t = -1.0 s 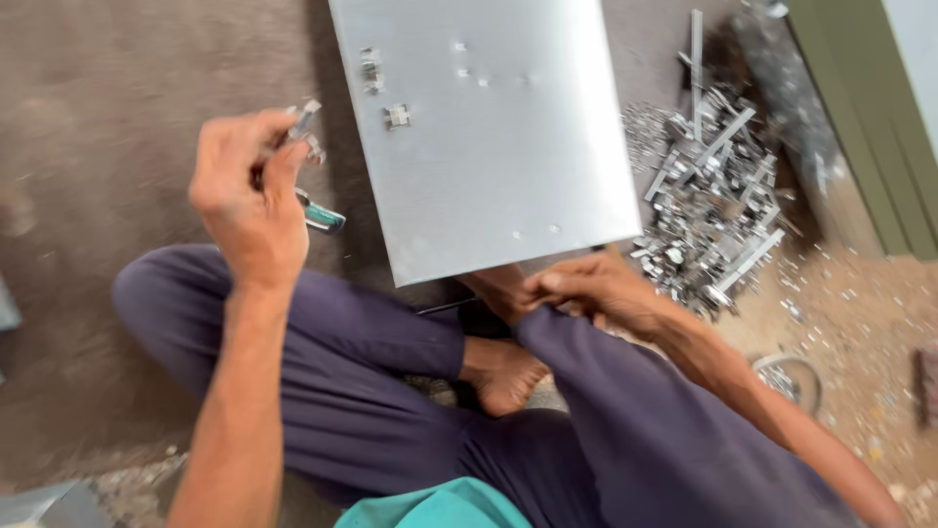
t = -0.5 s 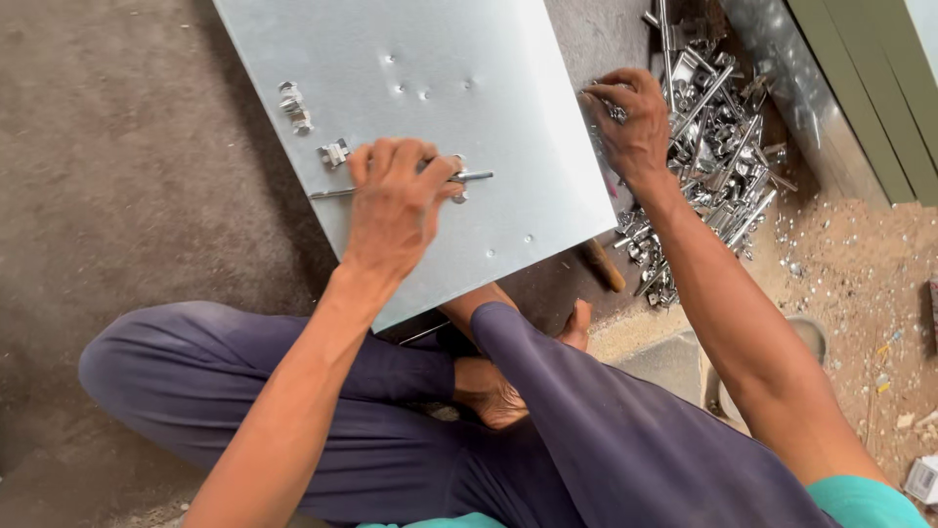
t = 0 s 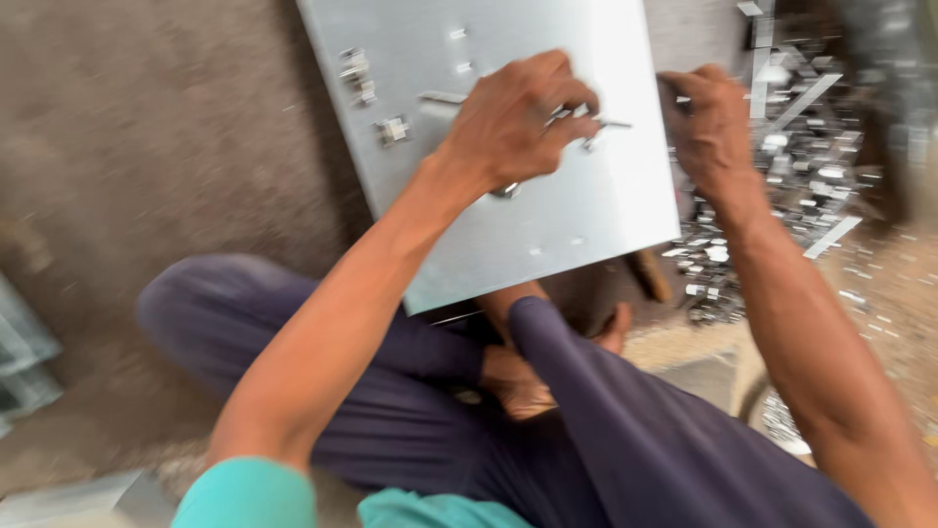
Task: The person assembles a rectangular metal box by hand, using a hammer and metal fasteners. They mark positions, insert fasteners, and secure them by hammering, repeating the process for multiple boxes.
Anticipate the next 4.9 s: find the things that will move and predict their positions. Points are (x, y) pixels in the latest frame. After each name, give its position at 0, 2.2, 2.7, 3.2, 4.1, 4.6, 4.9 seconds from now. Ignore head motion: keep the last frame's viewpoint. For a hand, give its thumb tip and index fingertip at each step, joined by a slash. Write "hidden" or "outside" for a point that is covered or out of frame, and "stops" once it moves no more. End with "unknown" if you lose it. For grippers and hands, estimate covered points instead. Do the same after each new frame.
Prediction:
silver sheet-metal box panel: (498, 125) (498, 125) (498, 125) (498, 125) (686, 126) (572, 109) (554, 106)
dark metal anvil block: hidden hidden hidden hidden (447, 192) (466, 192) (480, 192)
steel sliding latch bolt with hasp: (520, 111) hidden (458, 80) (485, 75) (556, 175) (596, 233) (582, 233)

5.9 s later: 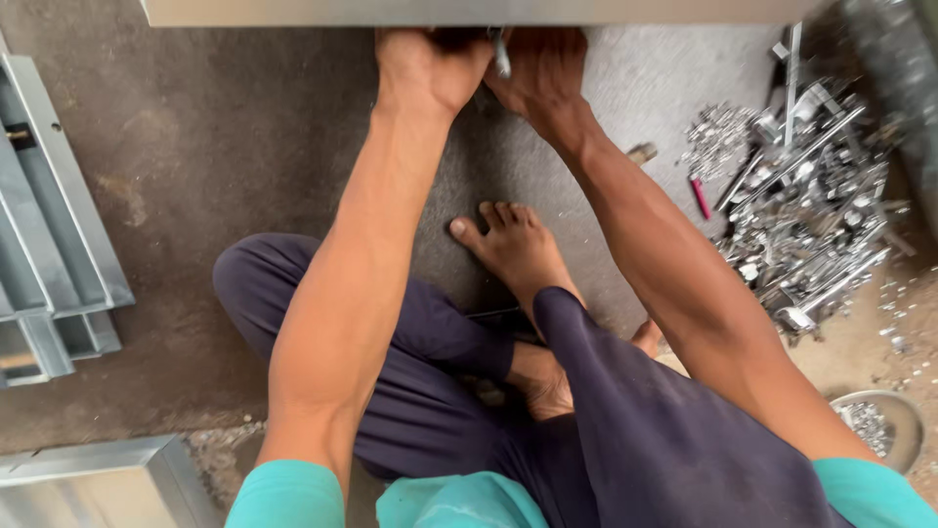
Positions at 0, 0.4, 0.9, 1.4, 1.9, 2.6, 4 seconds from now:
silver sheet-metal box panel: (476, 12) (445, 108) (444, 121) (451, 117) (460, 109) (455, 99) (500, 51)
wooden-handled hammer: (639, 158) (637, 221) (643, 285) (548, 155) (545, 114) (698, 163) (654, 58)
steel sliding latch bolt with hasp: (501, 53) (494, 232) (484, 241) (497, 219) (500, 210) (501, 205) (523, 187)
left hand: outside (431, 159)/(452, 149) (420, 175)/(439, 169) (421, 134)/(447, 123) (428, 134)/(455, 122) (427, 132)/(454, 120) (465, 163)/(486, 146)
right hand: (492, 44)/(516, 37) (633, 236)/(658, 220) (668, 359)/(671, 323) (569, 224)/(564, 218) (574, 186)/(582, 225) (485, 195)/(493, 185) (596, 163)/(635, 143)

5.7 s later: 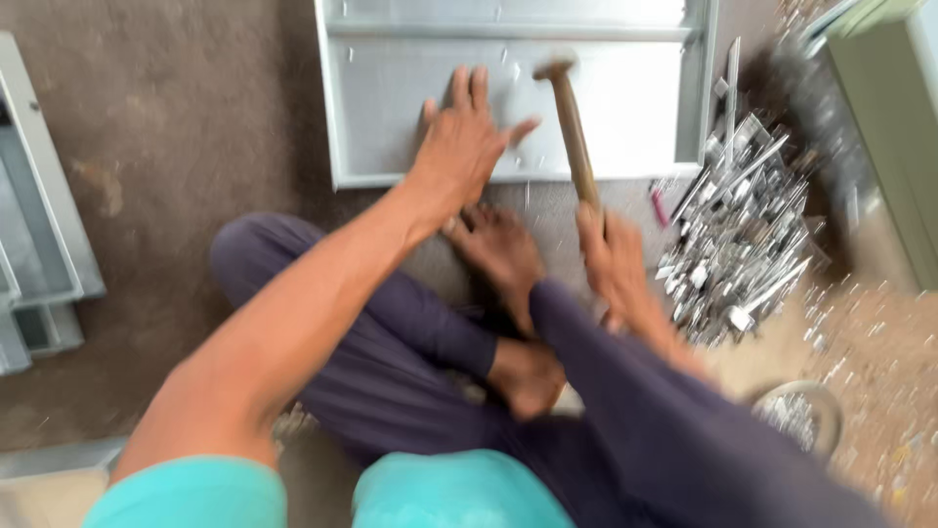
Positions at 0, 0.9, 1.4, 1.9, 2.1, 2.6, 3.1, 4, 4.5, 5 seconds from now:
silver sheet-metal box panel: (513, 81) (180, 343) (26, 464) (35, 488) (31, 508) (30, 513) outside hidden hidden hidden
pale green metal box panel: hidden hidden hidden hidden hidden hidden hidden outside outside (496, 83)
wooden-handled hammer: (575, 144) (551, 182) stops
dark metal anvil block: hidden (529, 89) (529, 89) (529, 89) (529, 89) (529, 89) (529, 89) (476, 6) (487, 170) (493, 210)
right hand: (557, 208)/(560, 235) (353, 219)/(359, 192) (63, 341)/(86, 326) (118, 366)/(70, 362) (110, 358)/(82, 363) (102, 348)/(106, 348) (99, 346)/(64, 330) outside (505, 197)/(507, 190) (607, 141)/(617, 133)

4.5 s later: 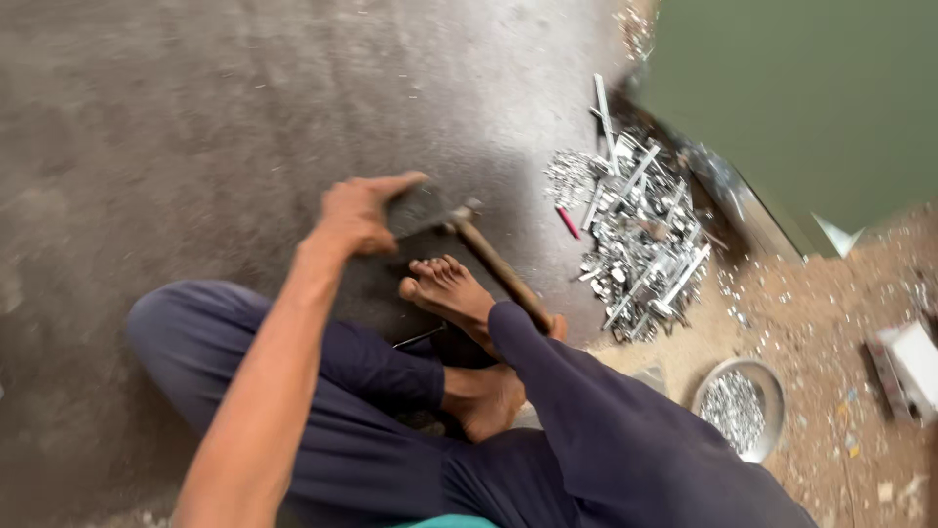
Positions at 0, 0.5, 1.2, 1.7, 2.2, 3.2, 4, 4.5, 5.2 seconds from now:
pale green metal box panel: (806, 103) (417, 131) (374, 145) (404, 166) stops
wooden-handled hammer: (498, 267) (498, 267) (498, 267) (498, 267) (553, 310) (590, 313) (593, 329) stops
dark metal anvil block: (415, 210) (419, 238) hidden hidden hidden hidden hidden hidden hidden
small steel latch catch: hidden hidden hidden hidden hidden (560, 251) (566, 284) (433, 178) (398, 160)
left hand: (382, 250)/(407, 184) (321, 216)/(308, 205) (323, 243)/(326, 235) (614, 263)/(621, 250) (553, 251)/(564, 244) (564, 254)/(570, 234) (582, 261)/(582, 276) (436, 193)/(435, 153) (440, 212)/(432, 200)
right hand: (433, 229)/(435, 223) (505, 171)/(513, 164) (554, 229)/(558, 227) (575, 301)/(581, 288) (576, 337)/(580, 318) (600, 347)/(599, 362) (617, 298)/(616, 297) (645, 227)/(667, 229) (541, 199)/(536, 186)

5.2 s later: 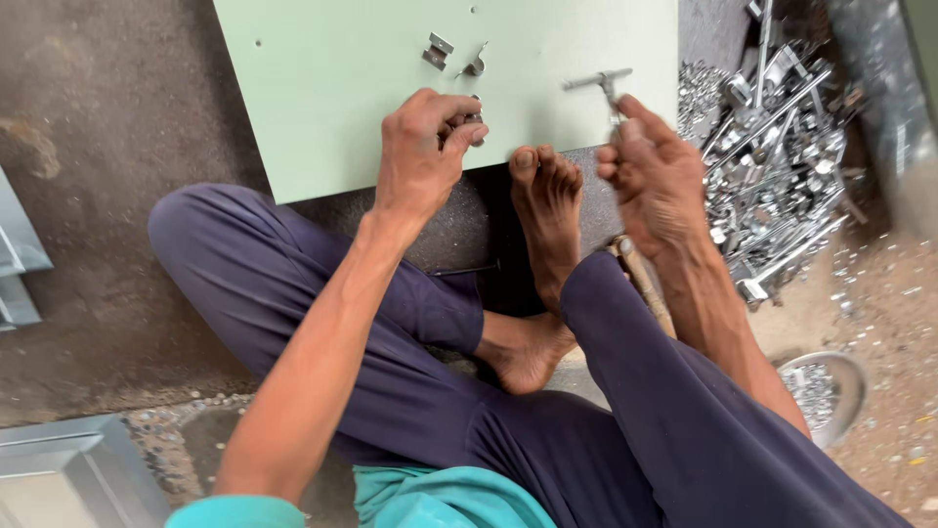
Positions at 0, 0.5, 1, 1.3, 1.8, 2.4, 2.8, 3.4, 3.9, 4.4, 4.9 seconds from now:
pink marker pen: (666, 151) (666, 151) (666, 151) (666, 151) (666, 151) (666, 151) (666, 151) (666, 151) (666, 151) (658, 142) (508, 133)
steel sliding latch bolt with hasp: (607, 88) (592, 97) (538, 177) (499, 195) (508, 193) (509, 54) (474, 92) (466, 106) (473, 110) (464, 110) (462, 105)
small steel saddle bracket: (475, 120) (481, 112) (519, 195) (490, 225) (494, 219) (472, 68) (468, 96) (463, 131) stops
small steel saddle bracket: (476, 62) (476, 62) (497, 55) (502, 106) (512, 142) (551, 17) (485, 47) (455, 59) (469, 36) (449, 32) (449, 32)
left hand: (485, 125)/(477, 106) (493, 122)/(487, 102) (475, 49)/(490, 38) (478, 102)/(495, 100) (475, 119)/(478, 88) (499, 144)/(512, 135) (453, 151)/(450, 120) (451, 126)/(443, 109) (464, 28)/(447, 60) (464, 123)/(427, 18) (458, 115)/(411, 77)
right hand: (628, 124)/(624, 98) (598, 144)/(576, 151) (590, 167)/(578, 196) (545, 191)/(539, 214) (558, 191)/(538, 200) (544, 106)/(521, 83) (512, 114)/(503, 98) (513, 117)/(484, 87) (514, 137)/(493, 101) (670, 153)/(688, 130) (502, 138)/(501, 122)

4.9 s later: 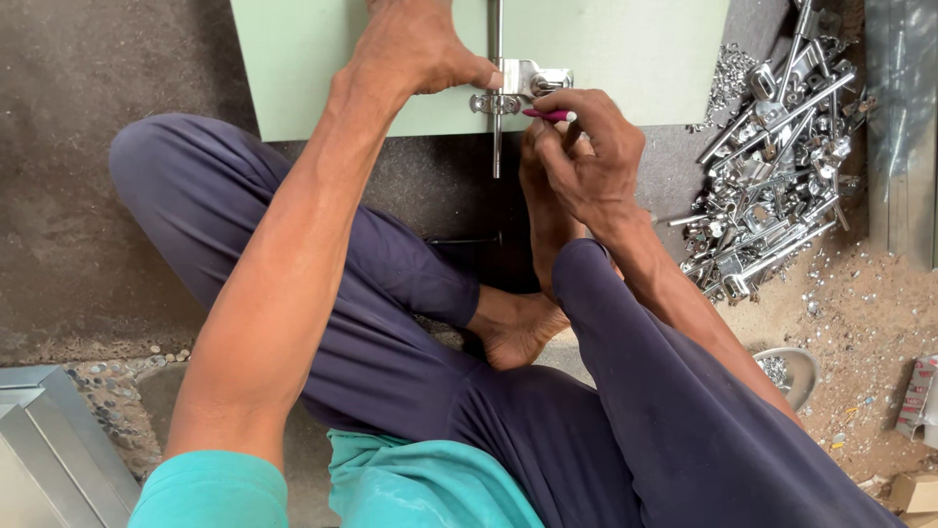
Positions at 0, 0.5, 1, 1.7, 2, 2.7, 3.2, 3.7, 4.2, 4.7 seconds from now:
pink marker pen: (551, 114) (527, 108) (491, 109) hidden hidden (573, 16) (561, 53) (602, 82) (572, 85) (569, 65)
small steel latch catch: outside outside outside outside outside outside outside (548, 77) (541, 76) (539, 81)
left hand: (495, 87)/(451, 37) (493, 87)/(452, 55) (492, 83)/(451, 51) (498, 90)/(457, 31) (495, 90)/(458, 26) (491, 90)/(462, 10) (469, 25)/(453, 2) (534, 98)/(536, 64) (532, 95)/(530, 63) (522, 90)/(529, 64)
right hand: (543, 119)/(547, 101) (525, 112)/(524, 95) (495, 117)/(484, 102) outside outside (580, 35)/(570, 40) (571, 89)/(558, 89) (593, 94)/(592, 80) (560, 102)/(557, 86) (557, 77)/(557, 60)

